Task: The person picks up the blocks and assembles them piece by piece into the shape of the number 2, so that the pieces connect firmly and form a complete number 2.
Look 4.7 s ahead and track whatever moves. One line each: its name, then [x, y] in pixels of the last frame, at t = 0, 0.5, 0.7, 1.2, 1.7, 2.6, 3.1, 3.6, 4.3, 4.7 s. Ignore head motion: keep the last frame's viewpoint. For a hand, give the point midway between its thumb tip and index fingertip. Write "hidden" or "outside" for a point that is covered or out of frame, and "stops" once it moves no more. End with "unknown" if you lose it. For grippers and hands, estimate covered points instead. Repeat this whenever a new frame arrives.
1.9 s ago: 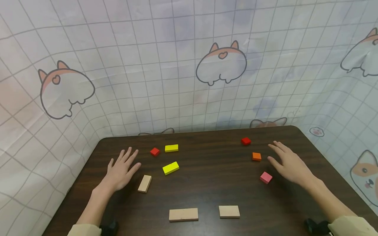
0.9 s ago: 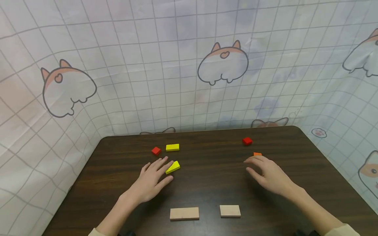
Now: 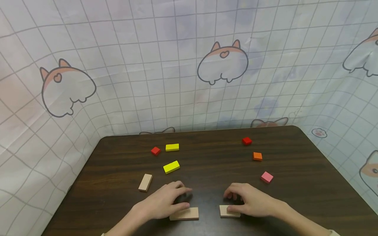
long plain wooden block: [184, 214] [184, 214] [185, 213] [184, 213] [185, 213] [184, 213] [184, 213] [184, 213] [186, 200] [187, 193]
short plain wooden block: [230, 211] [230, 211] [230, 210] [228, 206] [218, 194] [210, 190] stops
left hand: [191, 194] [191, 207] [190, 211] [188, 212] [188, 212] [189, 211] [188, 211] [189, 210] [189, 198] [190, 192]
right hand: [223, 201] [222, 209] [222, 210] [220, 204] [212, 193] [203, 189] [205, 191] stops

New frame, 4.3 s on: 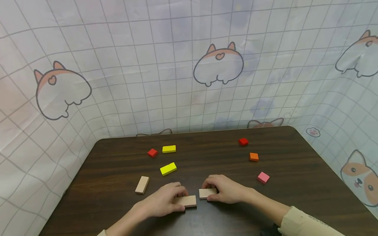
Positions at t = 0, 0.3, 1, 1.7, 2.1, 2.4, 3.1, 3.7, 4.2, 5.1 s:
long plain wooden block: [183, 201] [184, 194] stops
left hand: [187, 200] [187, 193] [191, 192] [191, 193] [192, 193] [192, 193] [188, 189] [168, 175] [153, 177] [147, 180]

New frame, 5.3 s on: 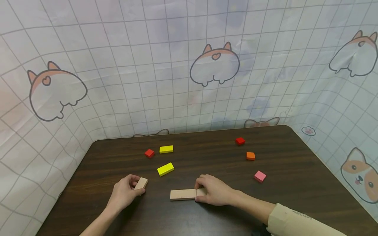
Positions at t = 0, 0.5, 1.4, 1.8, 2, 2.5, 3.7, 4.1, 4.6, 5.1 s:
short plain wooden block: [141, 185] [141, 185] [156, 180] [168, 178] [172, 177] [179, 177] [181, 182] stops
left hand: [143, 182] [143, 183] [159, 176] [170, 175] [173, 174] [180, 174] [179, 174] [171, 166] stops

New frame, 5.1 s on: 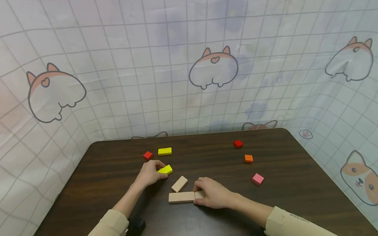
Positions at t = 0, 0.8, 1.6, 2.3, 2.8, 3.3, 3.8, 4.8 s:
yellow rectangular block: [165, 170] [168, 165] [182, 163] [190, 167] [191, 170] [191, 172] stops
left hand: [167, 169] [170, 164] [183, 161] [190, 165] [191, 169] [191, 170] [190, 169] [183, 173]

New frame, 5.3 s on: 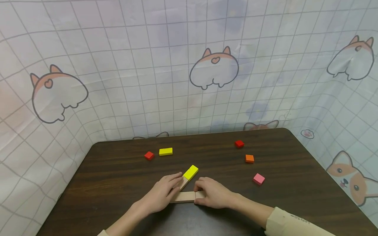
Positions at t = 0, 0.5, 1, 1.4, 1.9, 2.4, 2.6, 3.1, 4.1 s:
pink square block: [259, 179] [259, 179] [259, 179] [259, 179] [259, 179] [259, 179] [259, 179] [259, 179] [244, 170]
left hand: [182, 180] [182, 187] stops
right hand: [195, 195] [194, 194] [194, 194] [203, 185] [224, 177] [247, 172] [251, 174] [255, 176] [241, 169]

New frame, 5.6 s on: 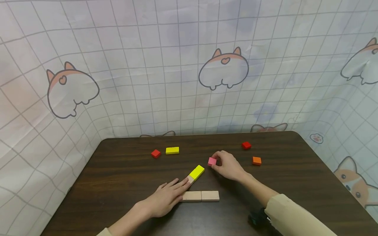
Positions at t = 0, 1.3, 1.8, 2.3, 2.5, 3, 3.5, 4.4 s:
pink square block: [212, 162] [204, 162] stops
right hand: [211, 161] [203, 161] [203, 162] [204, 162] [204, 162] [213, 163] [229, 163] [255, 158]

